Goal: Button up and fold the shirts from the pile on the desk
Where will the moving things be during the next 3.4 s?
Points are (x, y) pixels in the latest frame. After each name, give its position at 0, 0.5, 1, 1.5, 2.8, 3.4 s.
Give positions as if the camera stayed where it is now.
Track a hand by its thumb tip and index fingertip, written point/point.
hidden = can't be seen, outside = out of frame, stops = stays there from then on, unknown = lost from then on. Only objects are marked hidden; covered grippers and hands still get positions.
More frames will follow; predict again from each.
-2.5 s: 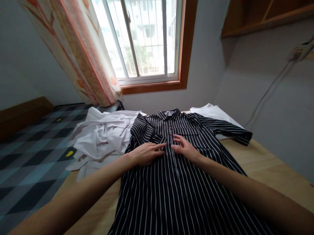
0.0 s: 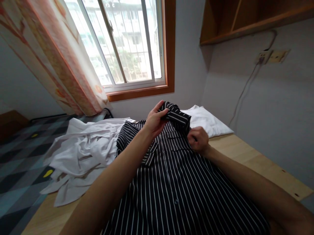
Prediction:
left hand: (169, 111)/(165, 100) (168, 131)/(163, 118) (164, 155)/(164, 140) (165, 152)/(166, 143) (178, 162)/(176, 148) (178, 163)/(171, 144)
right hand: (186, 139)/(185, 139) (173, 161)/(168, 153) (177, 121)/(176, 117) (188, 124)/(188, 123) (182, 125)/(183, 119) (176, 146)/(173, 136)

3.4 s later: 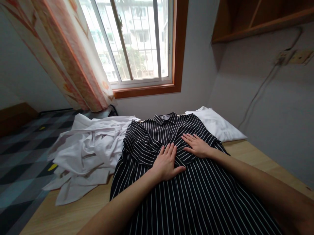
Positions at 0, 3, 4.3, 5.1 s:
black shirt with white stripes: (177, 175) (193, 182) (189, 184) (200, 178)
left hand: (185, 168)/(177, 146) (165, 149)/(164, 136) outside (220, 130)/(206, 130)
right hand: (183, 149)/(180, 138) outside/(188, 229) (167, 143)/(164, 134) (240, 188)/(223, 171)

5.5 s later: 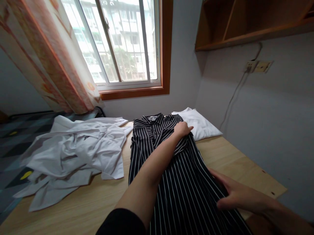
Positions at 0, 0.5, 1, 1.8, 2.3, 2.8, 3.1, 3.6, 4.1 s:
black shirt with white stripes: (178, 173) (160, 175) (159, 173) (156, 159) (158, 157) (158, 159) stops
left hand: (193, 127)/(187, 129) (155, 139)/(156, 134) (154, 139)/(154, 133) (152, 124)/(156, 120) (158, 118)/(159, 119) (157, 115)/(157, 115) (161, 123)/(163, 120) (143, 129)/(140, 123) (147, 133)/(146, 126)
right hand: (219, 209)/(195, 169) outside/(151, 207) outside/(148, 219) (160, 121)/(164, 117) (163, 119)/(166, 115) (155, 127)/(158, 121) (162, 126)/(161, 123) (148, 125)/(146, 123) (150, 117)/(150, 120)

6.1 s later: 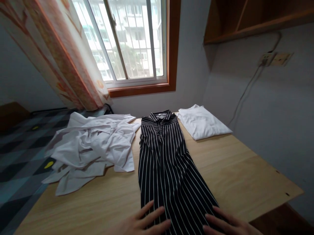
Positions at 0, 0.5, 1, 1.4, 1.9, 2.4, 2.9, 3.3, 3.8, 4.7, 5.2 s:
black shirt with white stripes: (167, 170) (167, 173) (166, 150) (166, 147) (163, 167) (163, 163) (164, 159) (165, 162) stops
left hand: outside (145, 212)/(153, 216) (147, 132)/(150, 142) (153, 139)/(153, 139) (157, 199)/(157, 197) unknown

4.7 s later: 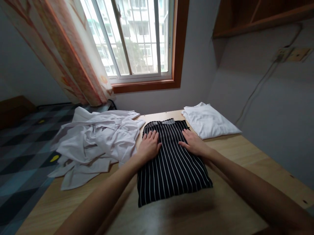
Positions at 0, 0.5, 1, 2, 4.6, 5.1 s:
black shirt with white stripes: (172, 160) (172, 160) (172, 160) (171, 162) (208, 84) (211, 124)
left hand: (163, 145)/(160, 135) (169, 200)/(168, 169) (166, 144)/(164, 134) (159, 137)/(151, 129) (193, 75)/(188, 71) (198, 125)/(194, 125)
right hand: (178, 143)/(181, 132) (182, 186)/(177, 160) (167, 133)/(167, 124) (176, 127)/(180, 122) (234, 74)/(234, 65) (236, 127)/(231, 120)

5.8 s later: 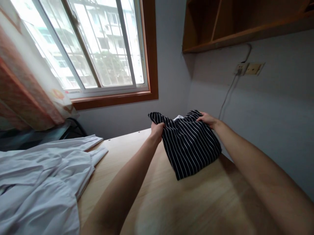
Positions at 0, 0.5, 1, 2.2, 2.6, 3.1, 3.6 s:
crumpled white shirt: (42, 183) (42, 183) (42, 183) (51, 184) (71, 191) (109, 188) (115, 180)
left hand: (165, 127)/(161, 120) (172, 134)/(166, 127) (189, 161)/(177, 144) (14, 210)/outside outside (74, 234)/(69, 212) outside/(22, 228)
right hand: (196, 123)/(192, 115) (191, 123)/(193, 116) (193, 139)/(193, 134) (167, 183)/(166, 170) (102, 220)/(102, 205) (136, 206)/(141, 193) (177, 185)/(179, 169)

